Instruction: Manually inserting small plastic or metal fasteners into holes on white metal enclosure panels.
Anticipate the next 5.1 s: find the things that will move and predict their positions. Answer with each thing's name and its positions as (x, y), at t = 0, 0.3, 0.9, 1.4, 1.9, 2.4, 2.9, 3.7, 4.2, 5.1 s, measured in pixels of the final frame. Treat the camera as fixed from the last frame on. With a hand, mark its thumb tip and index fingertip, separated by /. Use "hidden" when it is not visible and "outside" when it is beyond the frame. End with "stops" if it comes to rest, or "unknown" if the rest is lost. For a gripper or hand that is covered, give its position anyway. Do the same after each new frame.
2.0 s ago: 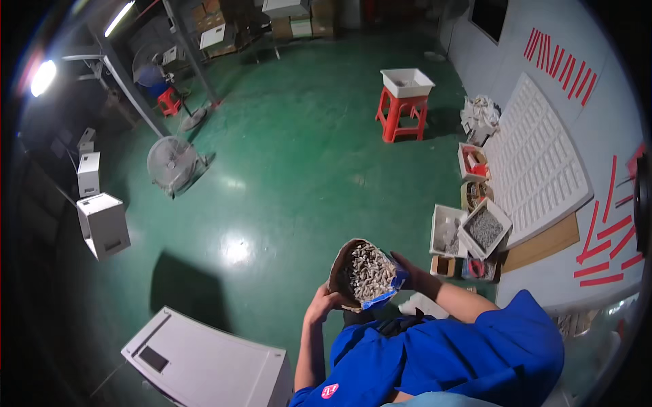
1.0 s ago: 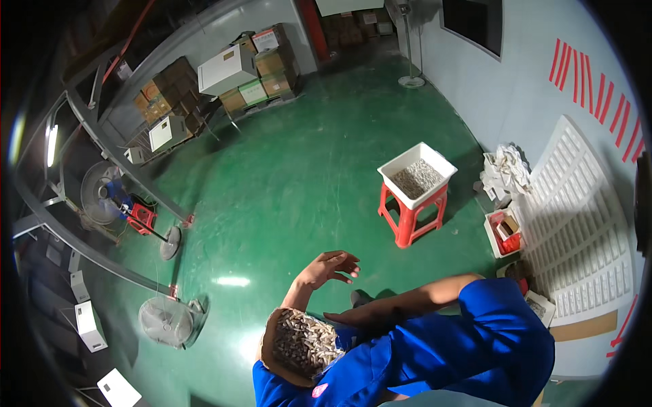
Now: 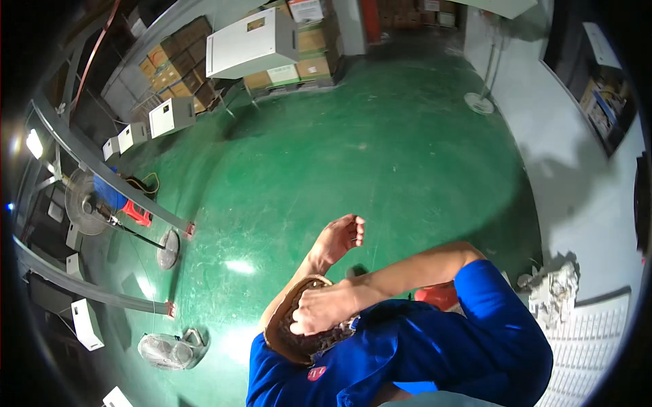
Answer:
cardboard box of small fasteners: (309, 324) (314, 229) (320, 140) (313, 117) (314, 101) (322, 96) (314, 90) (303, 79) (313, 73) (308, 84)
handful of small fasteners: (298, 321) (302, 230) (311, 125) (316, 86) (321, 79) (323, 78) hidden hidden hidden hidden
small gray fastener: hidden hidden hidden hidden (296, 12) (297, 9) hidden hidden outside hidden
small gray fastener: hidden hidden hidden hidden hidden hidden hidden (327, 17) outside hidden
left hand: (348, 215)/(360, 222) (320, 145)/(341, 142) (321, 92)/(328, 87) (310, 83)/(315, 79) (322, 75)/(327, 75) (327, 72)/(332, 74) (326, 74)/(330, 75) (333, 61)/(339, 65) (330, 59)/(334, 64) (322, 68)/(324, 73)
right hand: (309, 335)/(307, 321) (302, 161)/(309, 157) (324, 91)/(328, 90) (314, 78)/(319, 78) (298, 12)/(298, 12) (298, 9)/(300, 8) (307, 42)/(311, 40) (330, 19)/(329, 17) outside outside

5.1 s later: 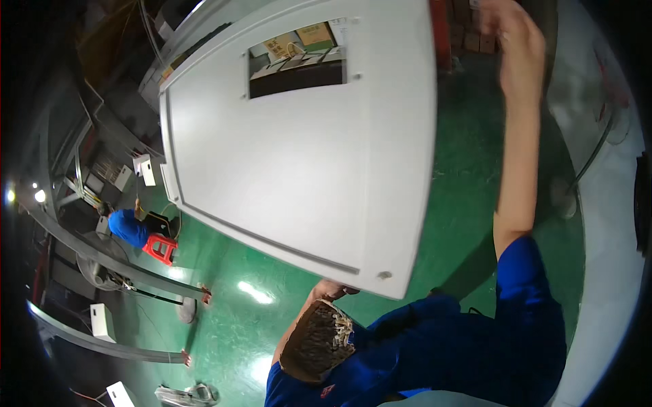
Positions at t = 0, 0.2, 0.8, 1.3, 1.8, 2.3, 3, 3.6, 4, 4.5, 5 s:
cardboard box of small fasteners: (319, 341) (303, 338) (253, 336) (214, 277) (212, 242) (223, 242) (230, 241) (238, 234) (238, 232) (237, 237) (240, 238)
handful of small fasteners: hidden hidden hidden hidden (247, 223) (266, 216) (269, 214) (273, 213) (275, 212) (279, 212) (281, 213)
left hand: (363, 268)/(365, 277) (340, 267)/(339, 283) (266, 274)/(273, 284) (216, 227)/(227, 236) (253, 219)/(253, 222) (271, 207)/(277, 214) (275, 203)/(280, 210) (273, 198)/(275, 206) (275, 193)/(275, 195) (283, 203)/(294, 207) (287, 205)/(292, 211)
right hand: (499, 16)/(485, 7) (505, 323)/(495, 300) (270, 274)/(266, 268) (218, 221)/(224, 220) (246, 205)/(249, 206) (158, 95)/(161, 89) (196, 14)/(202, 7) (253, 5)/(250, 1) (264, 207)/(267, 197) (249, 47)/(255, 43) outside

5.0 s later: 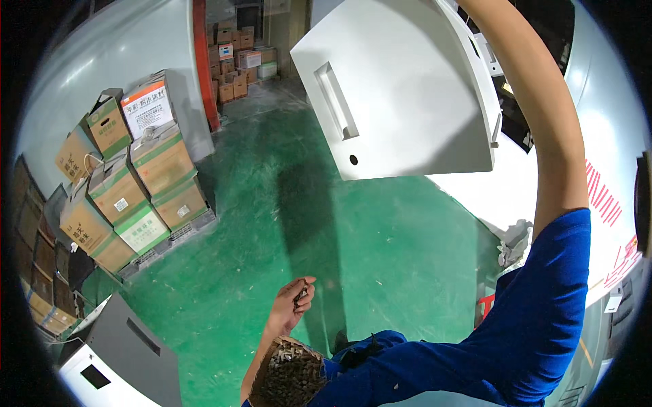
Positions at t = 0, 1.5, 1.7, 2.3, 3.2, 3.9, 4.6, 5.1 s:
cardboard box of small fasteners: (287, 373) outside outside outside outside outside outside outside
handful of small fasteners: (301, 296) hidden (215, 375) hidden hidden hidden hidden hidden
small gray fastener: hidden (212, 356) (175, 344) (98, 301) hidden hidden hidden hidden
small gray fastener: hidden hidden hidden hidden (197, 373) (101, 243) hidden hidden
left hand: (299, 282)/(312, 280) (207, 349)/(218, 352) (204, 364)/(210, 352) (197, 376)/(204, 374) (179, 367)/(199, 362) (223, 367)/(236, 370) (196, 388)/(203, 400) outside
right hand: outside (213, 349)/(213, 344) (168, 342)/(169, 340) (103, 302)/(102, 298) (194, 367)/(189, 360) (106, 239)/(106, 233) (154, 359)/(159, 353) outside

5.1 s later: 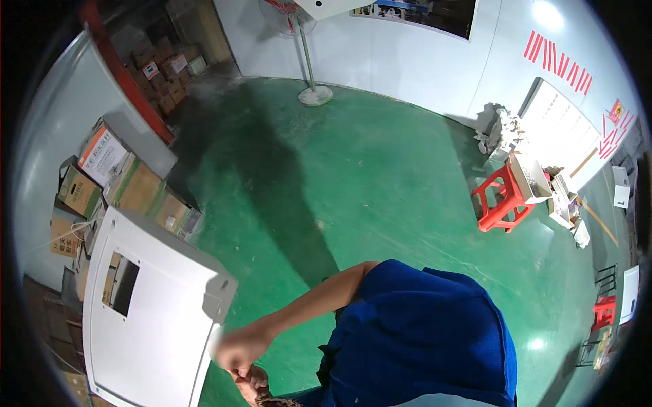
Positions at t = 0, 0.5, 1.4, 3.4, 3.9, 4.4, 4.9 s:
cardboard box of small fasteners: (279, 403) outside outside outside outside outside outside
small gray fastener: hidden (151, 400) (105, 372) hidden hidden hidden hidden
left hand: (228, 372)/(243, 376) outside outside/(229, 401) (278, 375)/(286, 371) (286, 371)/(294, 367) (293, 370)/(295, 367) (284, 370)/(291, 369)
right hand: (244, 377)/(239, 372) (154, 397)/(145, 393) (101, 373)/(94, 368) (257, 162)/(251, 163) (272, 168)/(279, 177) (286, 247)/(275, 231) (271, 253)/(272, 241)

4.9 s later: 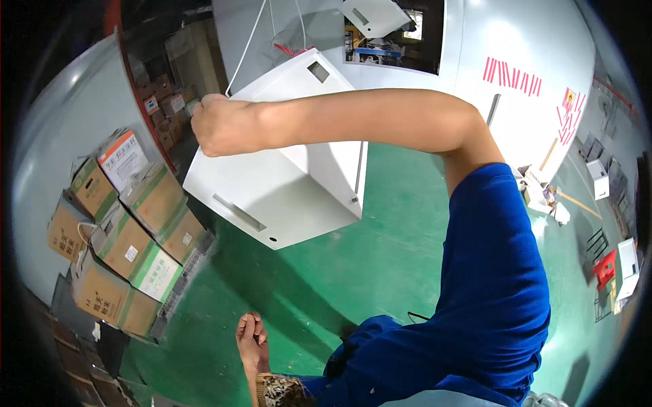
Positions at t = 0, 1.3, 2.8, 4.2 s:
cardboard box of small fasteners: (283, 392) (304, 390) (306, 400) outside
handful of small fasteners: hidden (274, 314) hidden outside
left hand: (247, 319)/(253, 317) (265, 298)/(272, 290) (251, 322)/(250, 315) outside
right hand: (223, 134)/(223, 125) (236, 75)/(240, 72) (235, 304)/(230, 296) (171, 375)/(172, 374)

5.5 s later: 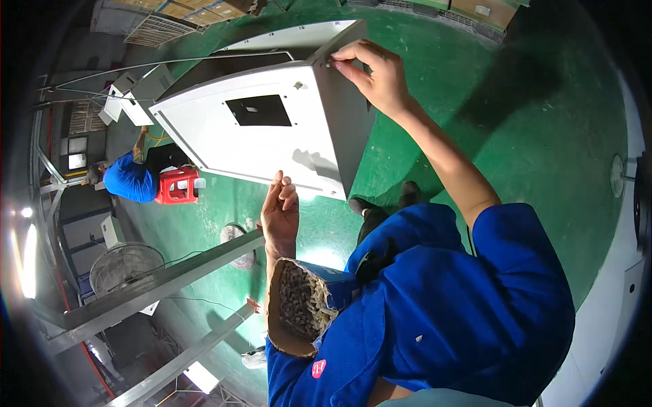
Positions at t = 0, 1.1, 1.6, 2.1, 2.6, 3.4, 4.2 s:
cardboard box of small fasteners: (304, 307) (265, 312) (254, 307) (250, 300) (250, 299) (252, 299) (239, 296)
handful of small fasteners: hidden (243, 230) (230, 227) (227, 222) (238, 222) (241, 221) (236, 231)
small gray fastener: hidden (238, 236) (210, 237) (144, 157) (187, 176) hidden hidden
left hand: (275, 184)/(281, 171) (232, 218)/(241, 212) (219, 219)/(226, 210) (216, 210)/(222, 201) (226, 209)/(238, 202) (224, 210)/(243, 203) (223, 210)/(230, 212)
right hand: (338, 64)/(339, 57) (243, 237)/(236, 230) (210, 235)/(206, 228) (135, 157)/(135, 148) (182, 172)/(171, 167) (185, 212)/(185, 207) (233, 243)/(231, 237)

